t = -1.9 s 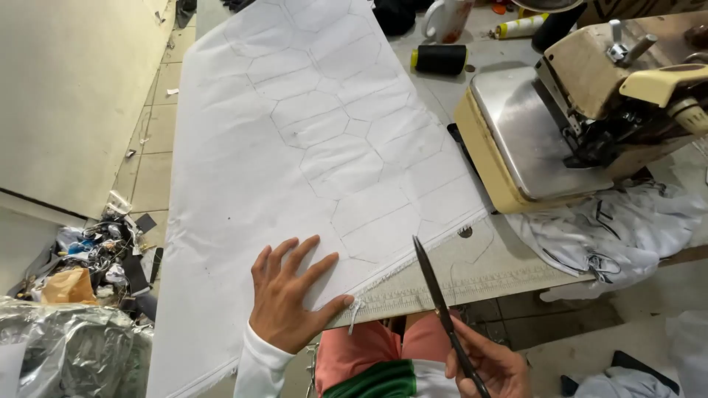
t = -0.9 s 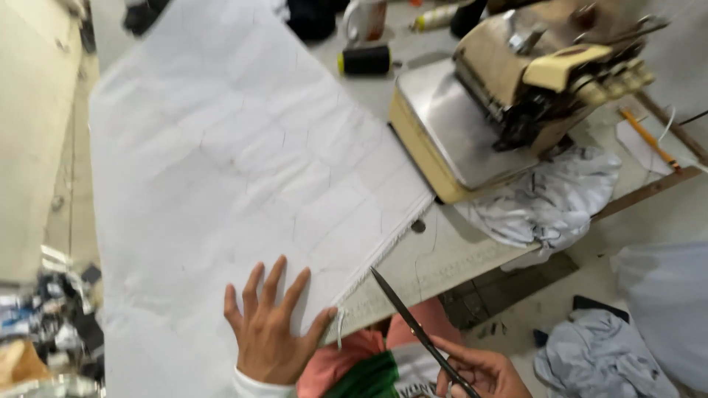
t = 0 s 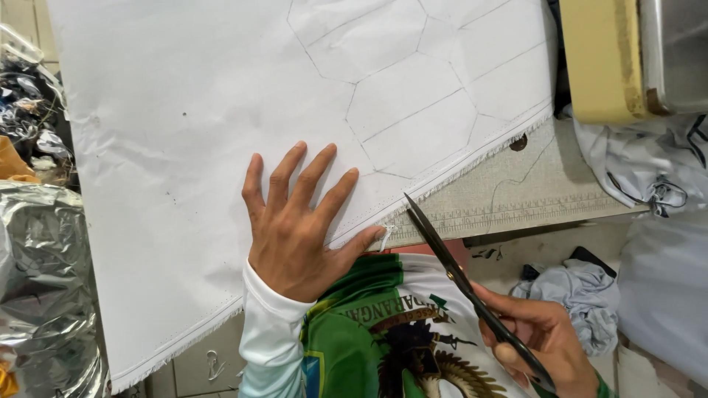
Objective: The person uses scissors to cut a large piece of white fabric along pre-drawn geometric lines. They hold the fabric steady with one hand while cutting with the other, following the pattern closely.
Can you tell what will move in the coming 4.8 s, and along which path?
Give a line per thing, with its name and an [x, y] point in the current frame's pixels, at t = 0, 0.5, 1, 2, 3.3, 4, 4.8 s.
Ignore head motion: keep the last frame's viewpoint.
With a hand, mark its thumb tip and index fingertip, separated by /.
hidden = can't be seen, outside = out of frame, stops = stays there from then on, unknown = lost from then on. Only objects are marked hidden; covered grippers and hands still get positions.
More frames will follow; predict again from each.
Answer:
black scissors: [460, 279] [437, 259] [431, 255] [429, 253] [416, 234] [418, 234] [415, 226]
right hand: [495, 342]/[480, 283] [461, 321]/[450, 260] [454, 323]/[450, 260] [459, 322]/[453, 266] [441, 304]/[434, 247] [442, 303]/[440, 247] [435, 297]/[436, 237]

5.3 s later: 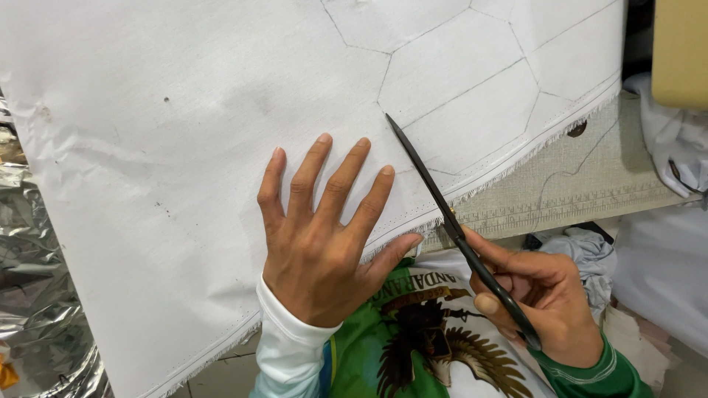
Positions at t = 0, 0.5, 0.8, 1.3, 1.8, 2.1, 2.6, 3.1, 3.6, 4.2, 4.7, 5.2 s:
black scissors: [448, 217] [449, 218] [446, 210] [446, 211] [439, 203] [441, 208] [447, 265] [425, 275] [433, 286] [420, 289] [422, 286] [416, 279]
large white fabric with drawn geometric lines: [299, 105] [299, 108] [298, 106] [298, 107] [296, 108] [306, 114] [315, 152] [282, 183] [290, 185] [283, 196] stops
left hand: [429, 231]/[388, 174] [429, 234]/[388, 173] [428, 236]/[389, 176] [429, 240]/[388, 177] [429, 244]/[393, 179] [433, 252]/[398, 186] [429, 320]/[412, 257] [265, 273]/[255, 205] [316, 225]/[263, 125] [324, 235]/[262, 140] [327, 237]/[265, 139] [329, 235]/[271, 142]
right hand: [480, 299]/[466, 228] [479, 301]/[469, 228] [472, 292]/[460, 221] [477, 293]/[465, 220] [463, 280]/[451, 211] [463, 281]/[447, 213] [472, 347]/[459, 274] [456, 348]/[437, 278] [471, 360]/[457, 286] [445, 371]/[435, 291] [447, 365]/[441, 289] [444, 360]/[432, 286]

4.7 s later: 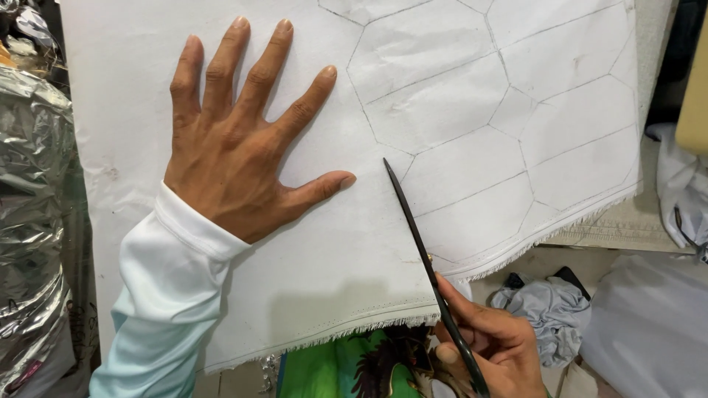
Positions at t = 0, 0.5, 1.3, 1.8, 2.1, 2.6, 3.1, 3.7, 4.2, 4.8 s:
black scissors: [427, 265] [425, 255] [423, 247] [424, 250] [424, 250] [422, 241] [422, 242] [420, 237] [423, 243] [420, 233]
large white fabric with drawn geometric lines: [337, 127] [340, 129] [340, 130] [339, 134] [340, 135] [342, 140] [345, 145] [346, 148] [348, 155] [350, 158]
left hand: [360, 183]/[336, 69] [362, 183]/[339, 75] [366, 193]/[342, 83] [367, 198]/[342, 87] [368, 200]/[344, 89] [370, 204]/[346, 93] [372, 210]/[350, 100] [377, 213]/[352, 104] [378, 218]/[355, 110] [380, 222]/[360, 114]
right hand: [438, 341]/[443, 274] [438, 333]/[437, 267] [437, 328]/[440, 264] [437, 330]/[442, 264] [437, 332]/[438, 264] [436, 329]/[436, 259] [437, 326]/[435, 256] [433, 318]/[430, 251] [434, 324]/[438, 254] [434, 314]/[435, 245]

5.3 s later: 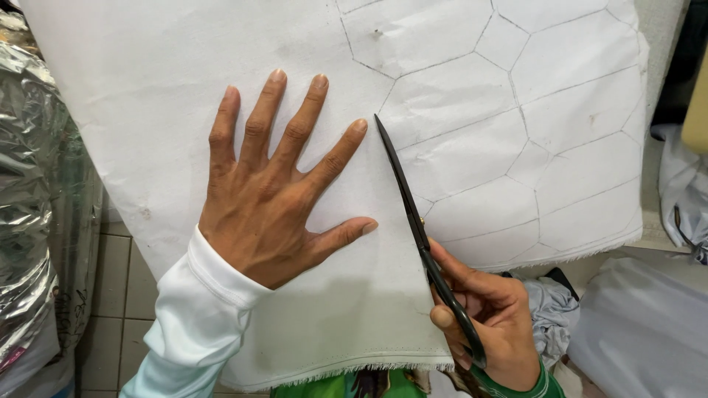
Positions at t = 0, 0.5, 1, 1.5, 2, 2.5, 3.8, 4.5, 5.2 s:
black scissors: [418, 231] [416, 227] [430, 225] [428, 236] [434, 236] [435, 241] [432, 229] [430, 216] [430, 217]
large white fabric with drawn geometric lines: [357, 164] [359, 166] [371, 129] [368, 125] [374, 114] [377, 109] [380, 106] stops
left hand: [384, 228]/[368, 123] [385, 231]/[368, 125] [338, 156]/[371, 12] [343, 183]/[371, 59] [357, 207]/[379, 70] [367, 203]/[378, 71] [370, 198]/[383, 70] stops
right hand: [435, 311]/[434, 243] [431, 305]/[429, 238] [442, 293]/[442, 235] [438, 298]/[438, 241] [449, 302]/[445, 242] [444, 309]/[448, 244] [436, 303]/[446, 239] [440, 289]/[441, 224] [441, 292]/[439, 226]

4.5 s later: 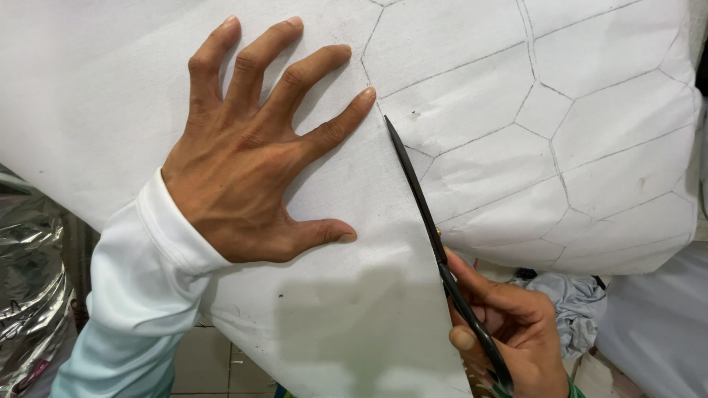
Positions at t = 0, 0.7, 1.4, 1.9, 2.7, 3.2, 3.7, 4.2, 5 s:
black scissors: [437, 245] [437, 248] [433, 235] [428, 232] [428, 220] [425, 207] [424, 205] [417, 196] [403, 178]
large white fabric with drawn geometric lines: [371, 142] [373, 143] [372, 143] [369, 140] [371, 142] [373, 143] [372, 140] [369, 142] [359, 133]
left hand: [365, 252]/[377, 97] [367, 250]/[375, 99] [365, 251]/[332, 119] [363, 250]/[331, 121] [363, 251]/[332, 125] [360, 251]/[335, 125] [365, 250]/[335, 122] [365, 250]/[333, 127] [359, 246]/[324, 117]
right hand: [451, 330]/[449, 253] [454, 335]/[447, 256] [445, 324]/[444, 244] [438, 322]/[439, 241] [439, 311]/[440, 230] [440, 295]/[434, 217] [438, 293]/[437, 215] [435, 279]/[431, 202] [412, 258]/[410, 184]

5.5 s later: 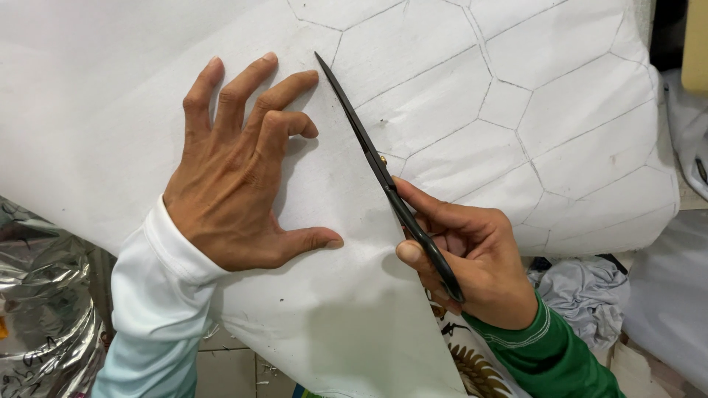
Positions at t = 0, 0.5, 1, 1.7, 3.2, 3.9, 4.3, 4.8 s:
black scissors: [385, 177] [354, 128] [346, 148] [369, 162] [411, 245] [413, 252] [409, 241] [411, 241]
large white fabric with drawn geometric lines: [338, 144] [313, 117] [300, 115] [310, 53] [329, 68] [335, 68] stops
left hand: [351, 253]/[302, 135] [303, 193]/[274, 71] [396, 344]/[339, 232] [251, 85]/outside [328, 127]/[328, 102] [333, 131]/[330, 104] stops
right hand: [403, 249]/[396, 181] [354, 183]/[350, 117] [348, 206]/[340, 133] [381, 227]/[370, 156] [417, 315]/[430, 246] [424, 322]/[432, 256] [425, 314]/[427, 245] [431, 310]/[429, 247]

